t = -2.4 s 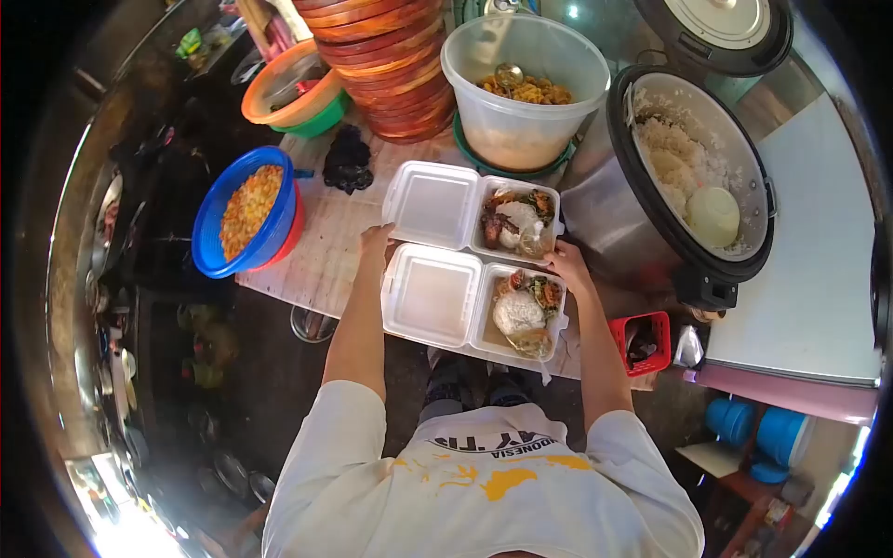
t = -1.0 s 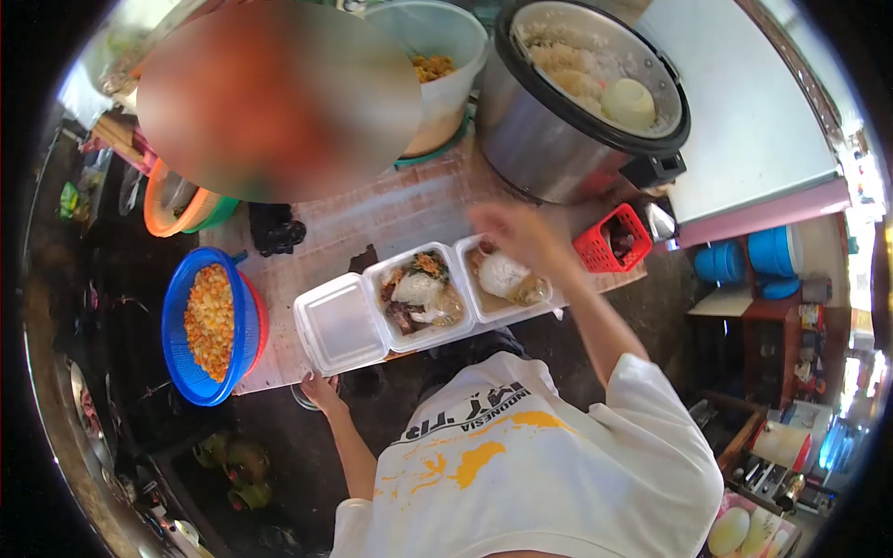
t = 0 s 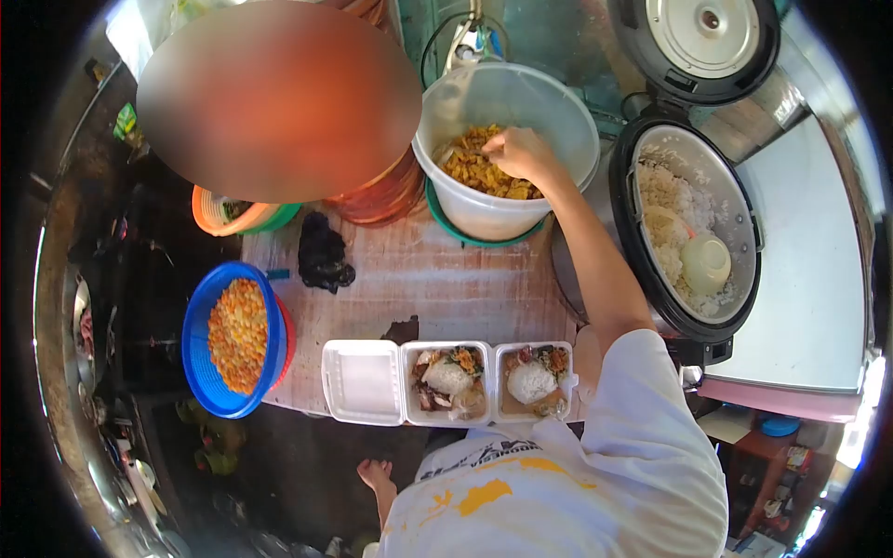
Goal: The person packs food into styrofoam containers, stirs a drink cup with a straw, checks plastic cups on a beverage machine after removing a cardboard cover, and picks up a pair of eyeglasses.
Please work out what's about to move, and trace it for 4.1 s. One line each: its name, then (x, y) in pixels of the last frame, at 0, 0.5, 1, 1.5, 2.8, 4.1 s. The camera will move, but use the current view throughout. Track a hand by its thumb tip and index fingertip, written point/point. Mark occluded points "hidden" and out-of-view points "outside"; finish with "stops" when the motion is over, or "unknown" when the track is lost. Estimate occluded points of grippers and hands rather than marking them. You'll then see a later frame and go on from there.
long metal serving spoon: (467, 151) (506, 181) (531, 148) (466, 361) (512, 324) (501, 188)
left hand: (375, 461)/(366, 457) (373, 454)/(364, 450) (370, 454)/(362, 449) (389, 441)/(385, 434) (409, 427)/(406, 418) (389, 416)/(391, 414)
right hand: (497, 157)/(489, 147) (515, 175)/(520, 184) (564, 148)/(559, 156) (506, 376)/(501, 374) (567, 356)/(552, 348) (698, 365)/(701, 361)

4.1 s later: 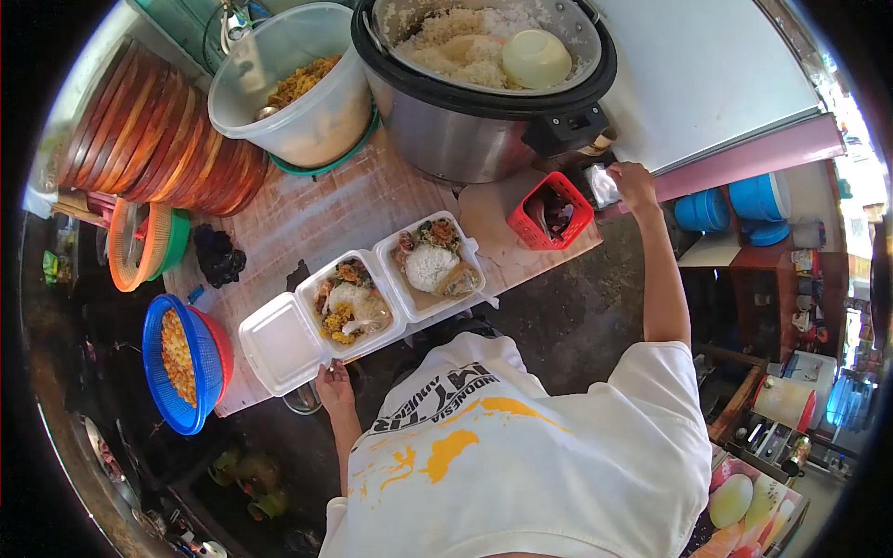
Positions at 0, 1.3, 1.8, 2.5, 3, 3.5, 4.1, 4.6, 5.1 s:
white styrofoam food container: (329, 317) (318, 325) (330, 316) (343, 305) (273, 254) (267, 233) (263, 239) stops
white styrofoam food container: (428, 268) (428, 268) (428, 268) (428, 268) (428, 268) (428, 268) (428, 268) (318, 335) (294, 343)
small white plastic packet: (603, 183) (501, 259) hidden hidden hidden hidden hidden hidden hidden
left hand: (320, 364)/(324, 362) (328, 365)/(302, 362) (375, 350)/(312, 341) (343, 327)/(318, 333) (273, 278)/(255, 286) (258, 251)/(246, 259) (326, 344)/(327, 342) (273, 396)/(266, 393) (263, 418)/(248, 417)
right hand: (609, 173)/(612, 169) (527, 261)/(513, 246) (337, 293)/(329, 293) (383, 284)/(382, 278) (310, 229)/(308, 226) (301, 217)/(301, 217) (463, 218)/(465, 215) (385, 276)/(384, 271) (159, 257)/(155, 259)

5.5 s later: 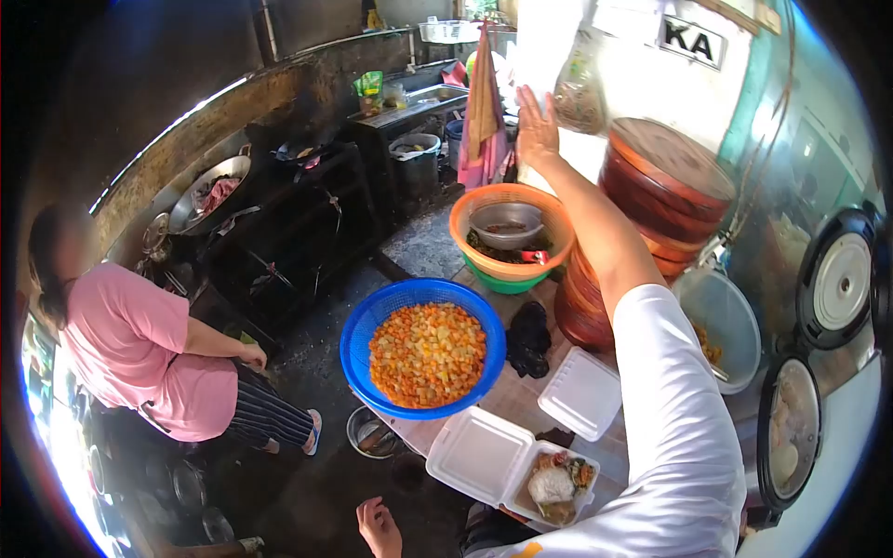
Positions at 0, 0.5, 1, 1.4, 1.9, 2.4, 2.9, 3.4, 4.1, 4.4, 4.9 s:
white styrofoam food container: (580, 393) (580, 393) (580, 393) (580, 393) (580, 393) (580, 393) (580, 393) (580, 393) (589, 397) (592, 399) (647, 450)
clear plastic carrier bag: hidden (548, 48) (583, 23) (632, 52) (627, 334) (635, 414) (635, 458) (640, 470) (557, 356) (565, 368) (599, 378)
left hand: (384, 511)/(381, 501) (401, 449)/(403, 436) (508, 240)/(520, 229) (545, 163)/(570, 179) (604, 237)/(615, 239) (636, 370)/(637, 348) (647, 455)/(640, 449) (611, 469)/(615, 463) (540, 370)/(544, 375) (547, 373)/(552, 383) (571, 357)/(554, 361)
right hand: (527, 123)/(527, 106) (577, 65)/(584, 66) (628, 50)/(628, 51) (663, 104)/(653, 114) (629, 446)/(632, 422) (686, 420)/(679, 412) (650, 445)/(662, 447) (657, 467)/(661, 472) (613, 409)/(612, 403) (605, 408)/(609, 398) (669, 455)/(654, 451)

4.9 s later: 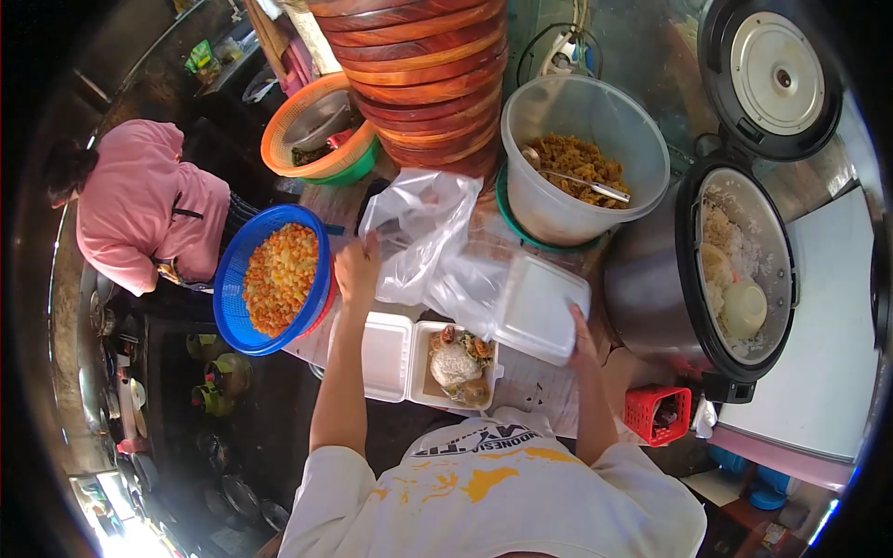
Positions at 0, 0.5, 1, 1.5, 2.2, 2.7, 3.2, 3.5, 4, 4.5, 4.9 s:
white styrofoam food container: (540, 307) (498, 338) (477, 297) (494, 300) (481, 268) (502, 275) stops
clear plastic carrier bag: (426, 244) (448, 235) (447, 278) (510, 310) (513, 280) (494, 268) stops
pale yellow plastic bowl: (744, 308) (744, 308) (744, 308) (744, 308) (744, 308) (744, 308) (752, 299) (788, 248) (771, 183) (752, 181) (725, 145)
plastic rice paddle: (717, 271) (717, 271) (717, 271) (717, 271) (717, 271) (717, 271) (717, 271) (717, 271) (720, 243) (781, 252) hidden
left hand: (378, 235)/(370, 244) (414, 209)/(407, 202) (383, 337)/(382, 321) (473, 313)/(471, 291) (466, 297)/(461, 264) (435, 195)/(435, 170) (765, 293)/(760, 272) (802, 264)/(793, 260) (778, 219)/(771, 210) (759, 214)/(752, 208) (738, 176)/(731, 170)
right hand: (576, 308)/(564, 302) (539, 298)/(521, 295) (520, 285)/(506, 274) (541, 295)/(538, 281) (504, 270)/(532, 264) (542, 311)/(527, 277) (755, 324)/(771, 281) (818, 277)/(803, 249) (739, 257)/(743, 251) (806, 275)/(807, 273) unknown

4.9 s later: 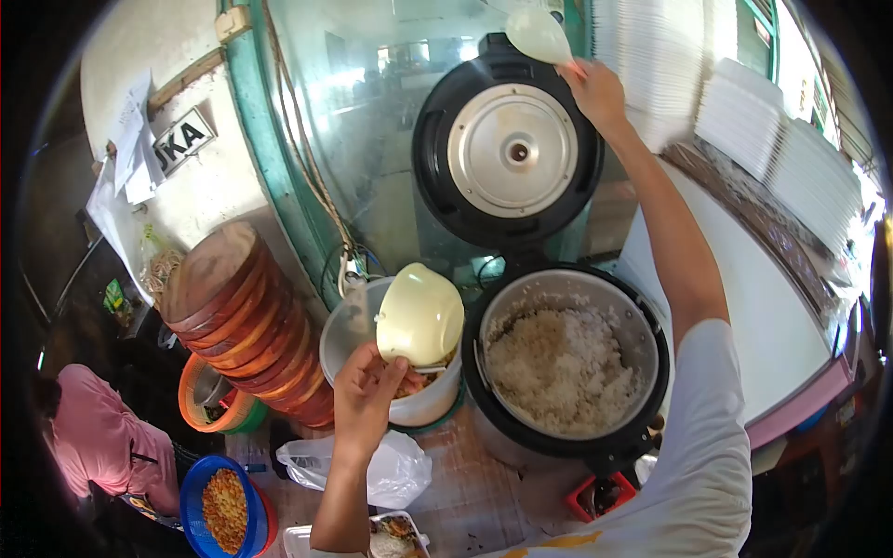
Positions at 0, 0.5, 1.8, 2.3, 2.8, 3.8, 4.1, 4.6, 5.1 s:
pale yellow plastic bowl: (420, 317) (374, 300) (565, 331) stops
plastic rice paddle: (544, 39) (493, 15) (604, 478) (612, 467) (653, 335) (635, 347) stops
hinged rice cooker lid: (511, 151) (522, 155) (571, 349) stops
left hand: (404, 357)/(406, 351) (349, 337)/(348, 328) (536, 386)/(557, 349) (429, 539)/(426, 522) outside outside outside outside unknown
right hand: (559, 71)/(567, 64) (507, 42)/(524, 13) (621, 472)/(632, 472) (621, 476)/(629, 476) (670, 377)/(670, 349) (508, 536)/(504, 524) outside/(514, 550) outside/(509, 553) outside

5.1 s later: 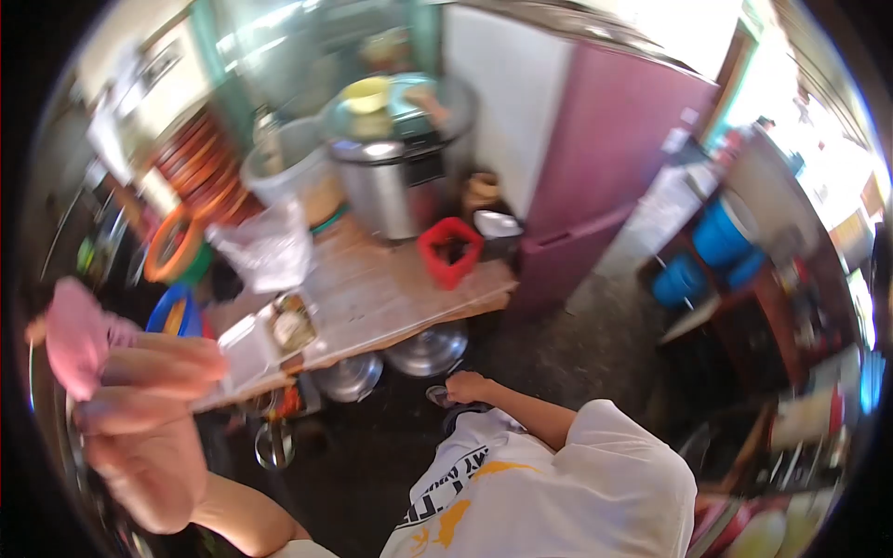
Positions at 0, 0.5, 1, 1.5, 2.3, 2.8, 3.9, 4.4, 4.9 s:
clear plastic drink cup with straw: hidden hidden hidden hidden (790, 399) (790, 399) (790, 399) (790, 399) (812, 345)
right hand: (451, 399)/(457, 394) (561, 435)/(564, 433) (599, 436)/(599, 440) (631, 435)/(629, 438) (651, 432)/(649, 433) (675, 420)/(672, 419) (750, 403)/(748, 404) (761, 393)/(759, 394) (824, 338)/(827, 342)

